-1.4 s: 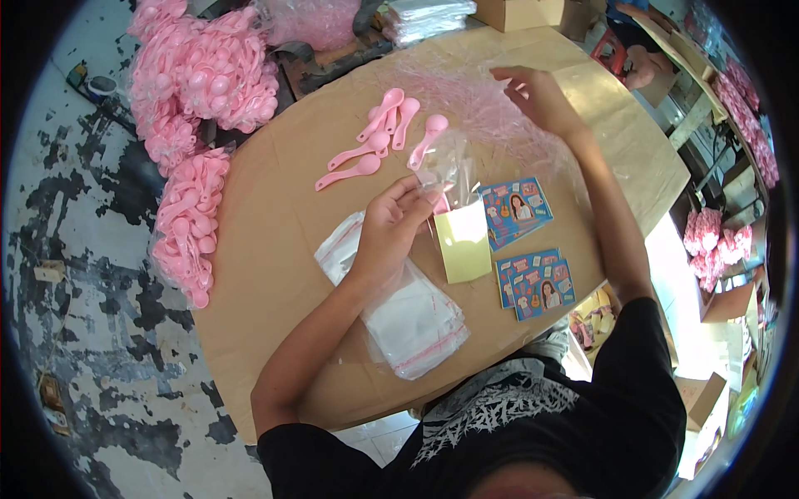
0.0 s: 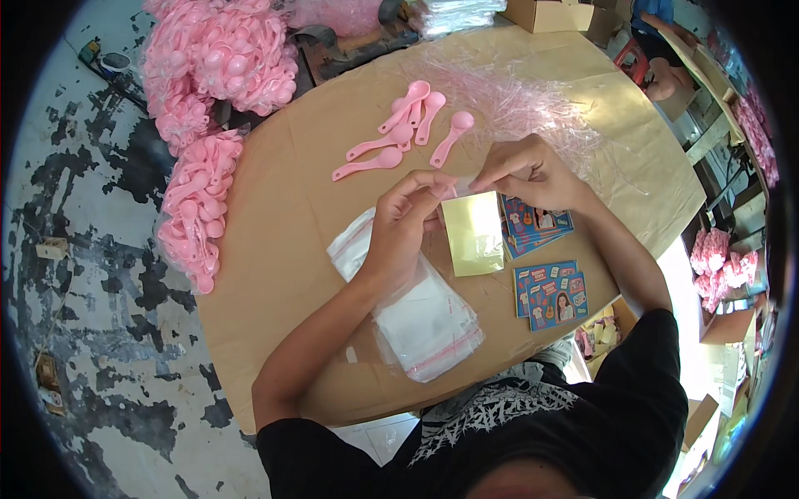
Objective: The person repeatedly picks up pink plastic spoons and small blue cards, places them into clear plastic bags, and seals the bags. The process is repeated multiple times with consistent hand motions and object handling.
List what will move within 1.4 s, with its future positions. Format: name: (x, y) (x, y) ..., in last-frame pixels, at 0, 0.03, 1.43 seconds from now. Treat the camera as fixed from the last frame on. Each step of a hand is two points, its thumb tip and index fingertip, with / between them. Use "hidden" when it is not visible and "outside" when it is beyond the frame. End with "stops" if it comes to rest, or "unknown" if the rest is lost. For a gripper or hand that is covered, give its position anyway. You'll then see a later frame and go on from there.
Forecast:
left hand: (441, 185)/(455, 180) (442, 187)/(456, 183) (436, 172)/(444, 167)
right hand: (492, 179)/(472, 172) (495, 182)/(475, 179) (499, 297)/(498, 272)

